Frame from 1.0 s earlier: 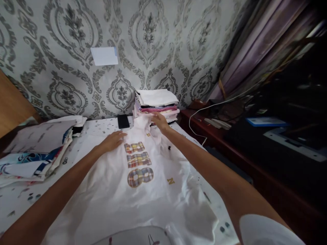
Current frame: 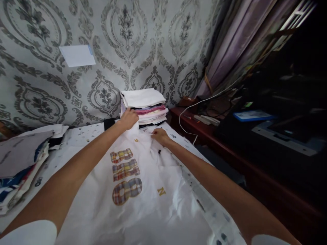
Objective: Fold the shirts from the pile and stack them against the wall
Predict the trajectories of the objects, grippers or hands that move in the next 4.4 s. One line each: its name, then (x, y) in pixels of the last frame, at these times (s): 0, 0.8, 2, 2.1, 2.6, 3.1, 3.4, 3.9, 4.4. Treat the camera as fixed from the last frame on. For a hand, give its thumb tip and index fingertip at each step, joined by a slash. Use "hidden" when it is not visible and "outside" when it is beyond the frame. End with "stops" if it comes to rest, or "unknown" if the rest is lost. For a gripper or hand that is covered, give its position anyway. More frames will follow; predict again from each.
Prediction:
white T-shirt with plaid lettering: (119, 182) (122, 179) (119, 182) (119, 177) (122, 180) (121, 179) (119, 181) (113, 187) (112, 189)
left hand: (133, 118)/(135, 119) (138, 141)/(140, 136) (164, 135)/(166, 133) (165, 133)/(166, 131) (163, 134)/(166, 134) (197, 184)/(194, 167) (169, 215)/(173, 190) outside/(119, 229) outside
right hand: (154, 136)/(152, 135) (172, 140)/(170, 137) (195, 204)/(191, 201) (196, 208)/(191, 203) (202, 214)/(193, 206) (208, 243)/outside outside outside outside

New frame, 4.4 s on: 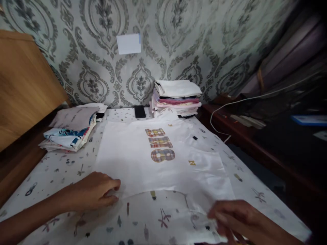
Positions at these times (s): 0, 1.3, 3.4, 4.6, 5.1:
left hand: (116, 194)/(114, 195) (115, 120)/(116, 120) unknown
right hand: (213, 213)/(213, 228) (172, 110)/(170, 108) (189, 135)/(189, 136) (178, 123)/(177, 119) (189, 126)/(190, 131)

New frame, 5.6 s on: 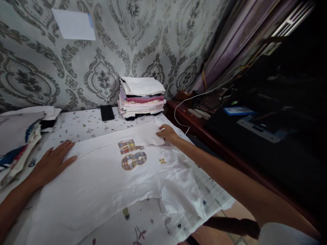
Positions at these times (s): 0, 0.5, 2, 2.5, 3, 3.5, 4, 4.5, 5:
white T-shirt with plaid lettering: (118, 167) (117, 167) (119, 170) (117, 173) (122, 160) (126, 157) (125, 156) (123, 155) (120, 158)
left hand: (73, 157)/(75, 144) (73, 157)/(75, 144) (97, 174)/(101, 162) (180, 219)/(186, 208) (156, 139)/(153, 139) (158, 136)/(154, 136) (149, 137)/(146, 138) (147, 136)/(145, 138) (145, 136)/(145, 138)
right hand: (156, 133)/(158, 130) (133, 146)/(131, 135) (191, 183)/(192, 172) (197, 187)/(188, 178) (189, 154)/(181, 152) (184, 151)/(178, 144) (184, 149)/(180, 141) (181, 151)/(178, 143) (183, 152)/(178, 143)

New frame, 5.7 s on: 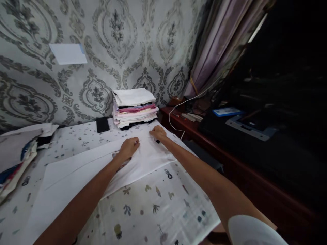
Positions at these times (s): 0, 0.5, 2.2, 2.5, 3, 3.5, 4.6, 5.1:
white T-shirt with plaid lettering: (113, 166) (112, 166) (108, 167) stops
left hand: (138, 144)/(139, 145) (138, 143)/(139, 145) (42, 194)/(37, 198) (44, 189)/(39, 196) (43, 188)/(41, 192) (46, 194)/(47, 191) (65, 185)/(67, 170) (118, 168)/(120, 153)
right hand: (151, 132)/(151, 133) (151, 134)/(151, 134) (141, 140)/(143, 141) (141, 142)/(142, 142) (145, 132)/(147, 137) (148, 137)/(148, 140) (165, 147)/(166, 143) (145, 146)/(140, 143)

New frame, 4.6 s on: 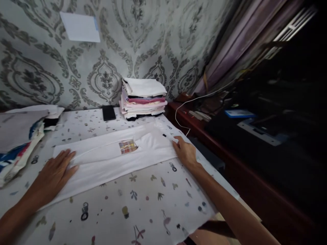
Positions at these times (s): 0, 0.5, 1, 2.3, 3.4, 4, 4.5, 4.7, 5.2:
left hand: (75, 168)/(75, 153) (128, 157)/(129, 143) (141, 158)/(140, 144) (149, 132)/(149, 132) (146, 155)/(142, 142) (62, 151)/(67, 146) (60, 144)/(62, 145) (58, 142)/(63, 142) (66, 150)/(69, 143)
right hand: (173, 142)/(173, 138) (153, 138)/(148, 135) (147, 138)/(144, 132) (185, 142)/(184, 147) (147, 139)/(144, 133) (127, 147)/(123, 144) (68, 175)/(61, 169) (64, 176)/(58, 168) (47, 188)/(57, 165)

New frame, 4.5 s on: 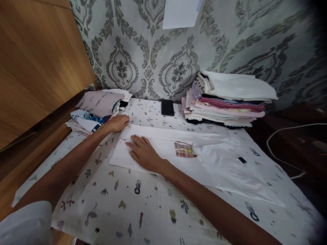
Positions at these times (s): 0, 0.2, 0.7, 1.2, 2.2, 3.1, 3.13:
white T-shirt with plaid lettering: (175, 154) (174, 154) (174, 153) (171, 152) (199, 157) (195, 158) (196, 157)
left hand: (127, 123)/(127, 124) (127, 122)/(129, 122) (131, 131)/(132, 125) (128, 127)/(124, 125) (186, 129)/(183, 128) (168, 132)/(170, 127) (167, 131)/(169, 127)
right hand: (131, 152)/(126, 144) (128, 151)/(125, 142) (118, 154)/(124, 140) (114, 166)/(113, 159) (189, 177)/(188, 170) (172, 182)/(166, 173) (174, 182)/(170, 172)

